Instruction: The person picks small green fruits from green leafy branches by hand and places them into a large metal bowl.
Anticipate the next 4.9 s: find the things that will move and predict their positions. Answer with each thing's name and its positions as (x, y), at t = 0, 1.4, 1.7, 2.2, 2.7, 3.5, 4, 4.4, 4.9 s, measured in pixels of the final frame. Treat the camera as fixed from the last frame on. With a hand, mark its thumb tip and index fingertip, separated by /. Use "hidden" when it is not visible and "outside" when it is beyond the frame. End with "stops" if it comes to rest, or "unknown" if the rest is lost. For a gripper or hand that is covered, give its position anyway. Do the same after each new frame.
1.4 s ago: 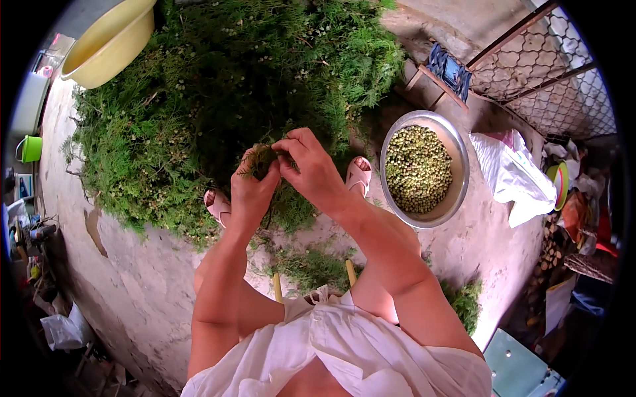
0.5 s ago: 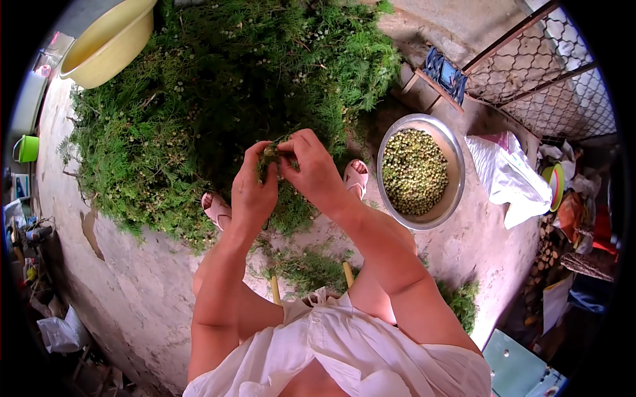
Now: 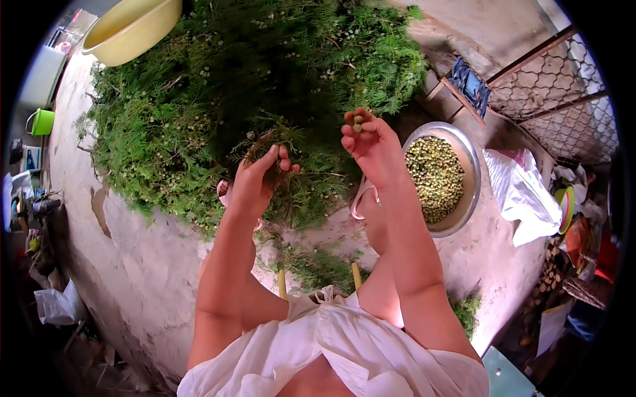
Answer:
small green leafy sprig: (272, 141) (282, 153) (281, 151) (295, 153) (289, 163) (286, 158) (252, 145) (270, 155) (320, 182)
handful of small green fruits: (358, 124) (324, 145) (325, 153) (327, 163) (345, 130) (412, 133) (439, 136) hidden hidden
left hand: (274, 145)/(280, 149) (289, 152)/(283, 167) (296, 154)/(293, 165) (307, 155)/(310, 154) (299, 163)/(296, 159) (290, 156)/(293, 153) (249, 137)/(264, 139) (265, 145)/(285, 137) (310, 187)/(323, 168)
right hand: (366, 121)/(358, 111) (331, 130)/(319, 130) (313, 144)/(306, 147) (327, 136)/(319, 140) (350, 115)/(342, 109) (346, 124)/(334, 126) (450, 126)/(444, 125) (448, 159)/(456, 146) (341, 208)/(336, 177)

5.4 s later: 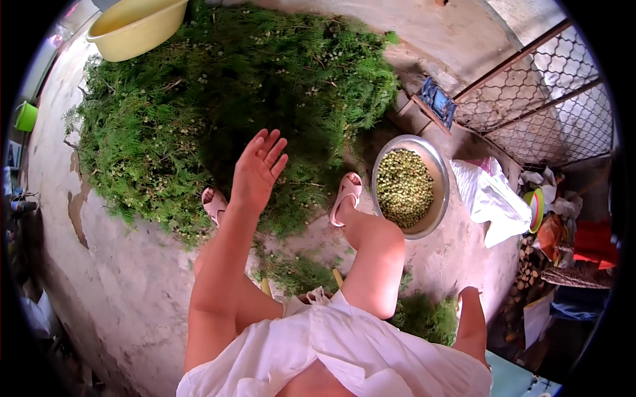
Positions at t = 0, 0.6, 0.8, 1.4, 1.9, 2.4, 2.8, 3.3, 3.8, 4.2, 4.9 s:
green leafy sprig with fruits: hidden hidden hidden (228, 134) (274, 125) (260, 132) (263, 130) (271, 131) (272, 137) (276, 133) (272, 141)
left hand: (258, 140)/(267, 130) (280, 146)/(279, 142) (279, 142)/(280, 139) (262, 146)/(263, 141) (280, 153)/(282, 146) (275, 141)/(282, 141) (273, 142)/(276, 140) (287, 147)/(290, 143) (286, 154)/(288, 152) (288, 151)/(291, 148) (286, 155)/(289, 147)
right hand: (453, 281)/(453, 274) (322, 131)/(321, 124) (262, 133)/(257, 121) (250, 124)/(246, 119) (297, 122)/(298, 124) (294, 151)/(280, 135) (297, 141)/(297, 126) (301, 138)/(298, 125) (308, 140)/(305, 134) (297, 136)/(298, 134) (302, 133)/(301, 120)

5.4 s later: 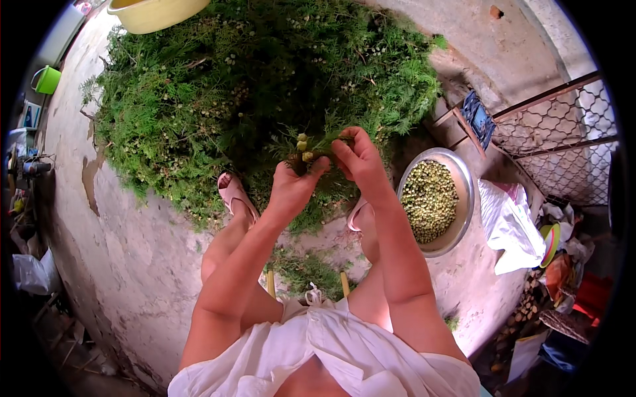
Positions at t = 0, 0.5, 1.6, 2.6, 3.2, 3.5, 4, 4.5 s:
green leafy sprig with fruits: (312, 149) (308, 152) (311, 154) (318, 157) (325, 157) (321, 152) (320, 155) (320, 160)
left hand: (325, 159)/(326, 159) (306, 155)/(309, 161) (316, 160)/(316, 161) (310, 157)/(313, 159) (324, 158)/(324, 150) (318, 155)/(319, 148) (328, 163)/(315, 146) (325, 166)/(313, 153)
right hand: (335, 145)/(338, 138) (384, 123)/(373, 129) (346, 144)/(354, 135) (461, 156)/(466, 155) (350, 156)/(359, 142) (340, 154)/(343, 138) (342, 154)/(334, 143) (407, 131)/(399, 123)

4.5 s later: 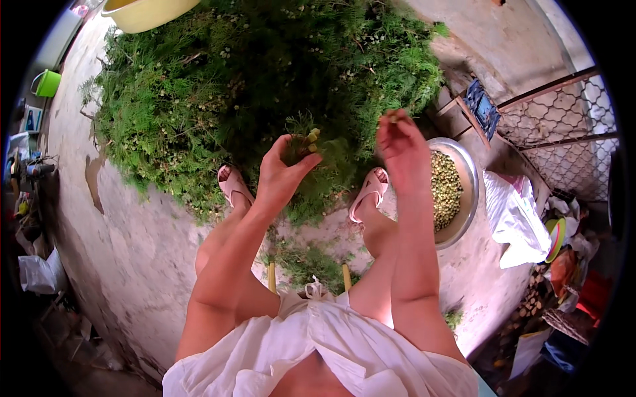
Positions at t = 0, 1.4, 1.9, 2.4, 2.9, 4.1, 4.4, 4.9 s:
green leafy sprig with fruits: (314, 151) (313, 152) (313, 148) (316, 151) (304, 153) (343, 154) (435, 150) hidden
handful of small green fruits: (393, 119) (392, 124) (327, 141) (376, 132) (418, 125) hidden hidden hidden
left hand: (318, 157)/(307, 143) (309, 154)/(310, 140) (310, 153)/(309, 149) (312, 148)/(316, 150) (268, 130)/(277, 131) (334, 176)/(343, 161) (284, 140)/(286, 133) (227, 133)/(226, 128)
right hand: (403, 119)/(396, 111) (407, 110)/(395, 106) (316, 146)/(324, 136) (330, 142)/(326, 133) (438, 120)/(425, 113) (349, 173)/(349, 158) (460, 170)/(459, 156) (447, 323)/(450, 318)

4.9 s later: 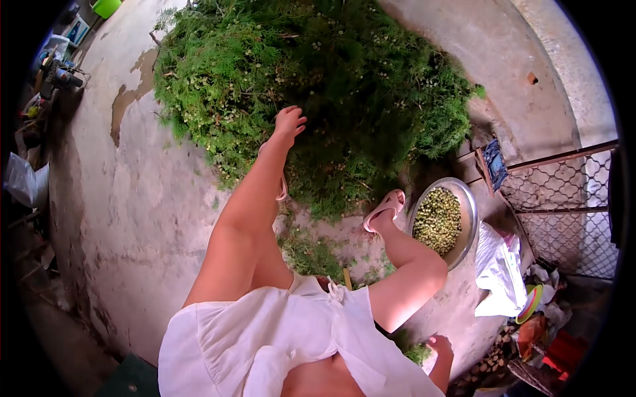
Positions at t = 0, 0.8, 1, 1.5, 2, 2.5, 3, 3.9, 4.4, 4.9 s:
forked woody branch with fruits: hidden (309, 81) (307, 85) (352, 113) (374, 68) (383, 131) (381, 146) (362, 94) (373, 107) (364, 98)
left hand: (304, 109)/(301, 106) (288, 76)/(293, 68) (287, 86)/(292, 80) (326, 109)/(332, 98) (377, 68)/(361, 63) (354, 113)/(354, 125) (338, 136)/(327, 136) (386, 130)/(380, 118) (367, 126)/(372, 117) (363, 110)/(360, 110)
right hand: (428, 345)/(431, 342) (435, 264)/(432, 253) (421, 258)/(417, 249) (400, 277)/(396, 271) (395, 299)/(392, 292) (395, 194)/(415, 178) (425, 182)/(427, 175) (386, 157)/(390, 138) (400, 138)/(397, 125) (392, 140)/(387, 132)

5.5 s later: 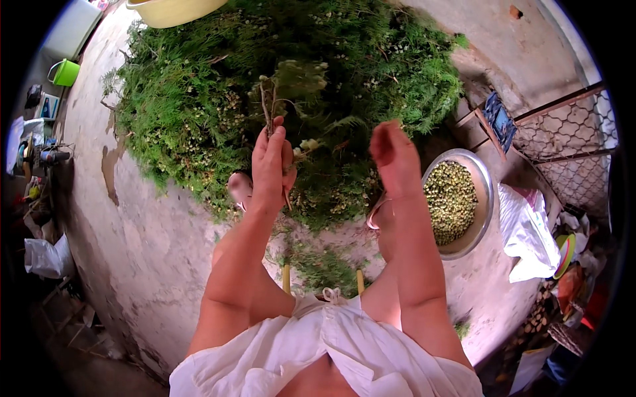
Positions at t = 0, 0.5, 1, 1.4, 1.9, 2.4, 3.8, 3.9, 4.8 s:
forked woody branch with fruits: (284, 107) (303, 110) (310, 117) (292, 115) (302, 121) (294, 114) (356, 132) (351, 143) (332, 160)
left hand: (284, 131)/(288, 121) (308, 140)/(304, 127) (310, 139)/(311, 133) (285, 135)/(292, 127) (293, 137)/(308, 133) (291, 138)/(305, 131) (336, 161)/(340, 150) (338, 166)/(339, 155) (325, 152)/(332, 152)
right hand: (384, 128)/(375, 129) (317, 181)/(325, 164) (321, 166)/(327, 164) (386, 123)/(377, 121) (315, 161)/(312, 156) (375, 136)/(374, 127) (425, 124)/(405, 116) (413, 129)/(404, 118) (394, 131)/(388, 121)

